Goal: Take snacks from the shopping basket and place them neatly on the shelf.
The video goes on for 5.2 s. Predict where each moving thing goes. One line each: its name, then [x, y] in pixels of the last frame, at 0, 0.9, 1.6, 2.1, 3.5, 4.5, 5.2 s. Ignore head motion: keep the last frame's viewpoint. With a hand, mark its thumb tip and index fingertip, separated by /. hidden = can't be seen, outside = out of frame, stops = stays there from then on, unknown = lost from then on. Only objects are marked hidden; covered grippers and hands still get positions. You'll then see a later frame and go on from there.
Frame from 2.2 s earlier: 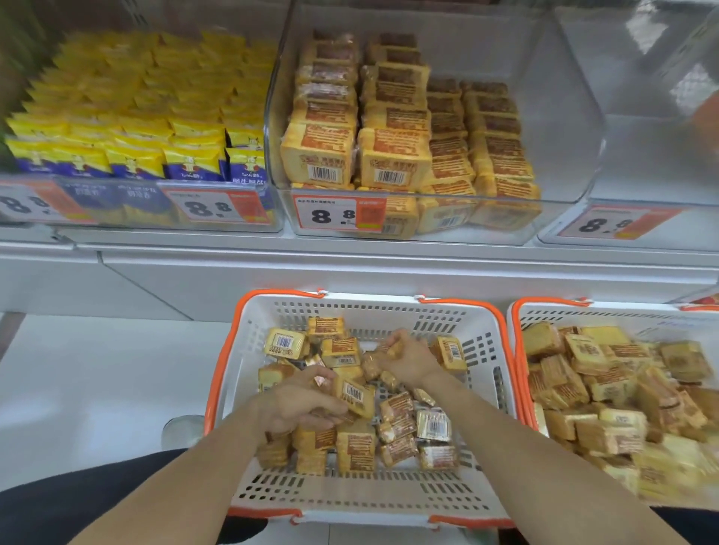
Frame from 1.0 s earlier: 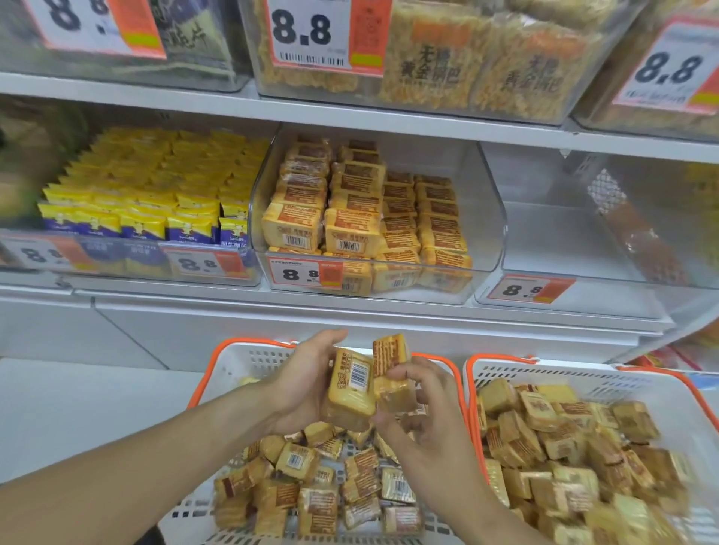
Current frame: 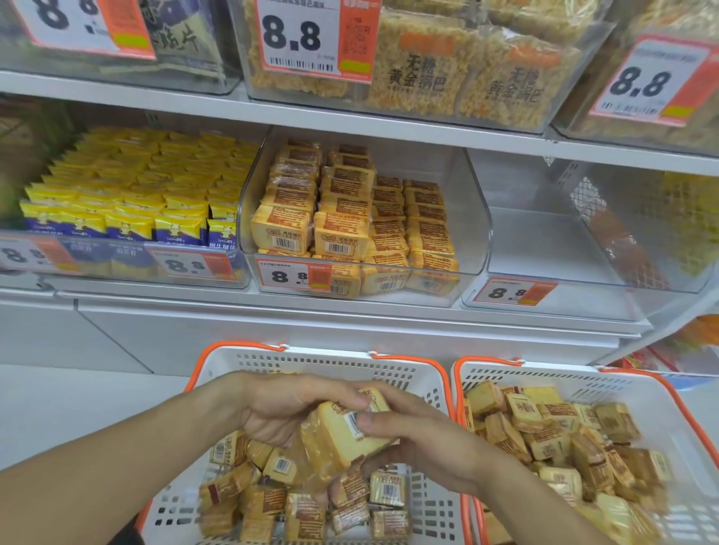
yellow wrapped cake pack: [351, 428] [427, 218] [405, 181] [392, 182] stops
yellow wrapped cake pack: [319, 449] [420, 192] [413, 165] [392, 165] stops
yellow wrapped cake pack: hidden hidden hidden hidden [229, 441] [305, 393] [324, 352]
yellow wrapped cake pack: hidden hidden hidden hidden hidden [383, 412] [390, 373]
left hand: [375, 408]/[389, 432] [311, 287]/[307, 238] [309, 306]/[300, 261] [310, 302]/[302, 261] [242, 480]/[240, 460] [286, 399]/[298, 389] [347, 350]/[348, 340]
right hand: [350, 419]/[334, 387] [420, 224]/[440, 195] [403, 188]/[421, 160] [409, 191]/[443, 161] [302, 440]/[282, 406] [387, 389]/[374, 383] [405, 364]/[377, 366]

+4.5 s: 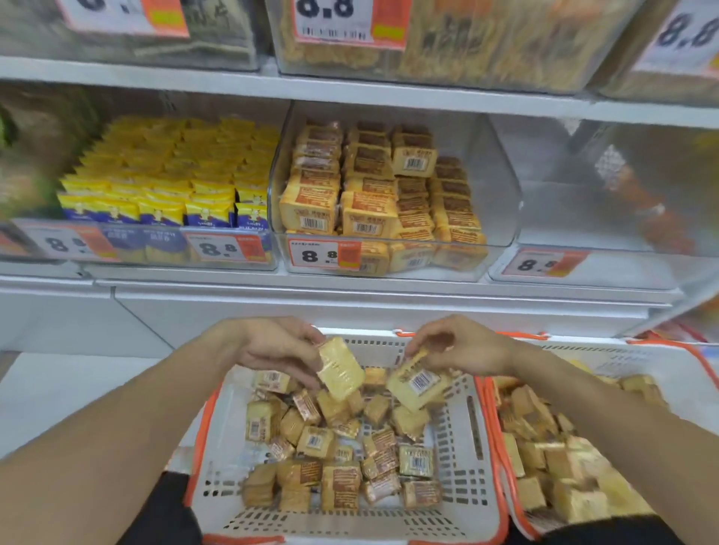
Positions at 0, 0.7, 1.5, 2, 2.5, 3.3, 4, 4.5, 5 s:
yellow wrapped cake pack: [339, 369] [361, 325] [389, 337] [389, 309] [402, 335] [394, 348] [444, 165] [414, 163] [416, 168]
yellow wrapped cake pack: [418, 383] [426, 344] [439, 341] [447, 317] [451, 321] [420, 357] [430, 186] [417, 184] [417, 186]
left hand: [322, 373]/[332, 365] [386, 322]/[383, 314] [397, 368]/[390, 316] [388, 278]/[417, 307] [420, 300]/[429, 332] [433, 330]/[421, 333] [361, 284]/[353, 220] [361, 288]/[352, 242] [373, 298]/[373, 294]
right hand: [420, 361]/[408, 356] [441, 335]/[413, 338] [458, 329]/[427, 336] [471, 306]/[458, 315] [475, 295]/[462, 310] [424, 358]/[413, 319] [413, 186]/[455, 166] [405, 199]/[433, 163] [411, 286]/[410, 284]

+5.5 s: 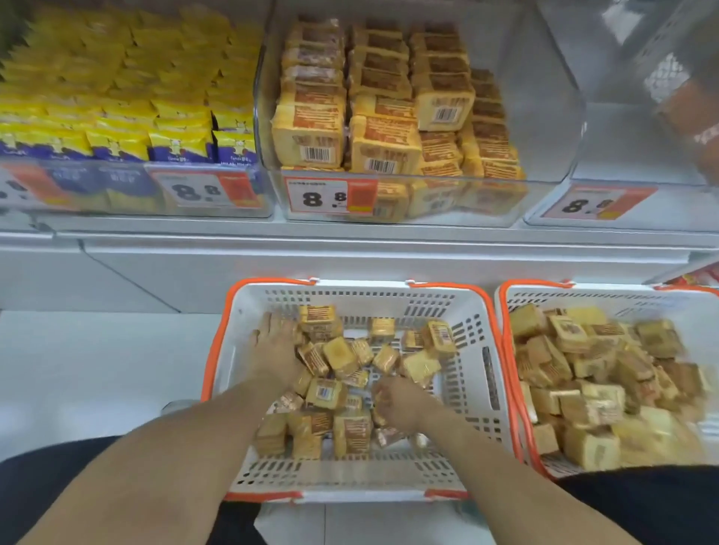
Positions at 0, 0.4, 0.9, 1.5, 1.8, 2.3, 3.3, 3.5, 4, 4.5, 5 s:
yellow wrapped cake pack: hidden hidden hidden [330, 384] [385, 314] [391, 307] [424, 330] [420, 311] [467, 105] [451, 113] [450, 112]
yellow wrapped cake pack: hidden hidden hidden [417, 361] [472, 320] [480, 296] [425, 288] [433, 275] [462, 132] [452, 145] [452, 151]
left hand: [292, 354]/[288, 315] [279, 351]/[276, 318] [299, 381]/[286, 349] [347, 392]/[340, 370] [396, 333]/[378, 307] [409, 341]/[400, 292] [443, 283]/[422, 288] [439, 238]/[420, 258] [361, 243]/[351, 160] [360, 240]/[347, 175] [308, 404]/[297, 381]
right hand: [377, 403]/[374, 392] [350, 383]/[331, 362] [341, 391]/[328, 355] [402, 344]/[405, 358] [449, 254]/[467, 319] [483, 322]/[458, 298] [440, 285]/[421, 276] [449, 290]/[433, 257] [465, 154]/[475, 87] [443, 154]/[467, 91] [387, 347]/[386, 365]

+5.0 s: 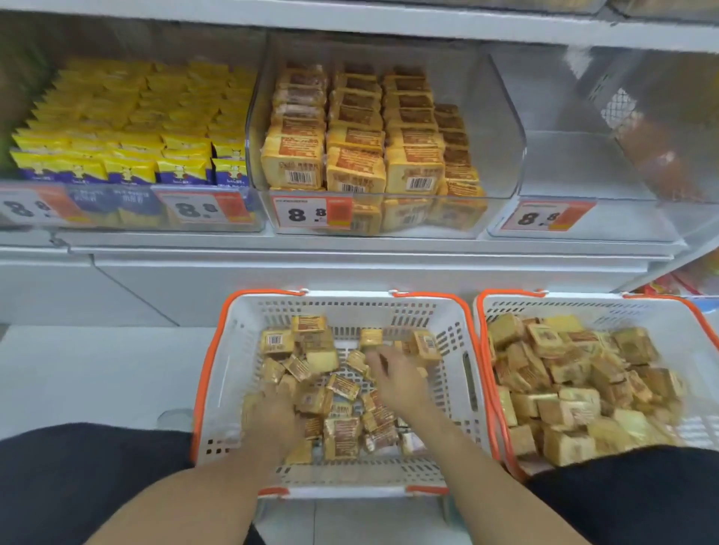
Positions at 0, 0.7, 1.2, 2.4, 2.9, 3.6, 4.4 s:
yellow wrapped cake pack: hidden hidden [310, 407] [387, 303] [401, 294] [477, 92] [440, 87]
yellow wrapped cake pack: [342, 437] [338, 437] [339, 425] [416, 271] [447, 312] [506, 123] [440, 100]
left hand: [297, 410]/[287, 388] [264, 415]/[262, 391] [319, 392]/[303, 404] [368, 256]/[397, 270] [422, 311]/[409, 269] [402, 126]/[394, 96] [425, 111]/[414, 93]
right hand: [369, 351]/[368, 367] [356, 460]/[341, 420] [349, 437]/[354, 414] [400, 309]/[415, 259] [419, 315]/[398, 275] [464, 157]/[484, 75] [460, 120]/[446, 70]

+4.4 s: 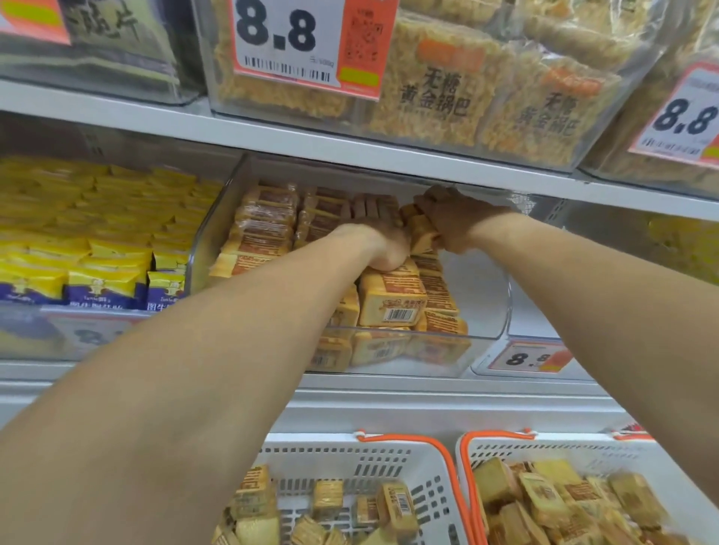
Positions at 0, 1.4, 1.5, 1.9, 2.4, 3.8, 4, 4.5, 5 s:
yellow wrapped cake pack: [422, 234] [434, 251] [434, 251] [434, 251] [434, 251] [432, 259] [432, 256] [423, 235] [421, 234]
right hand: [433, 246]/[417, 200] [429, 221]/[429, 208] [428, 227]/[426, 212] [435, 229]/[426, 200] [432, 236]/[424, 213] [433, 281]/[410, 241] [429, 260]/[413, 238] [444, 219]/[436, 199] [422, 264]/[416, 217]

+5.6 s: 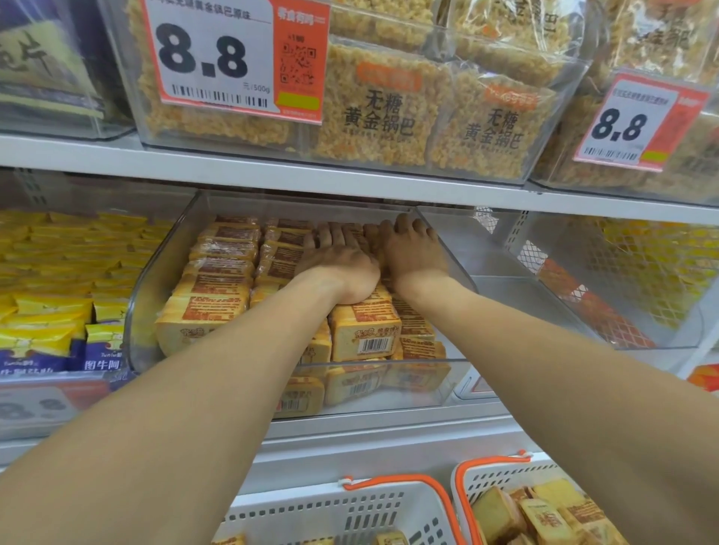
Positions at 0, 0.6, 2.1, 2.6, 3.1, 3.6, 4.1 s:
yellow wrapped cake pack: [376, 247] [387, 255] [395, 260] stops
yellow wrapped cake pack: hidden hidden outside outside outside [441, 523] [413, 527]
left hand: [366, 250]/[342, 224] [360, 225]/[351, 231] outside outside outside outside [401, 505]/[460, 525]
right hand: [384, 248]/[388, 227] [413, 267]/[393, 238] outside outside outside outside/[455, 509] [427, 538]/[405, 518]

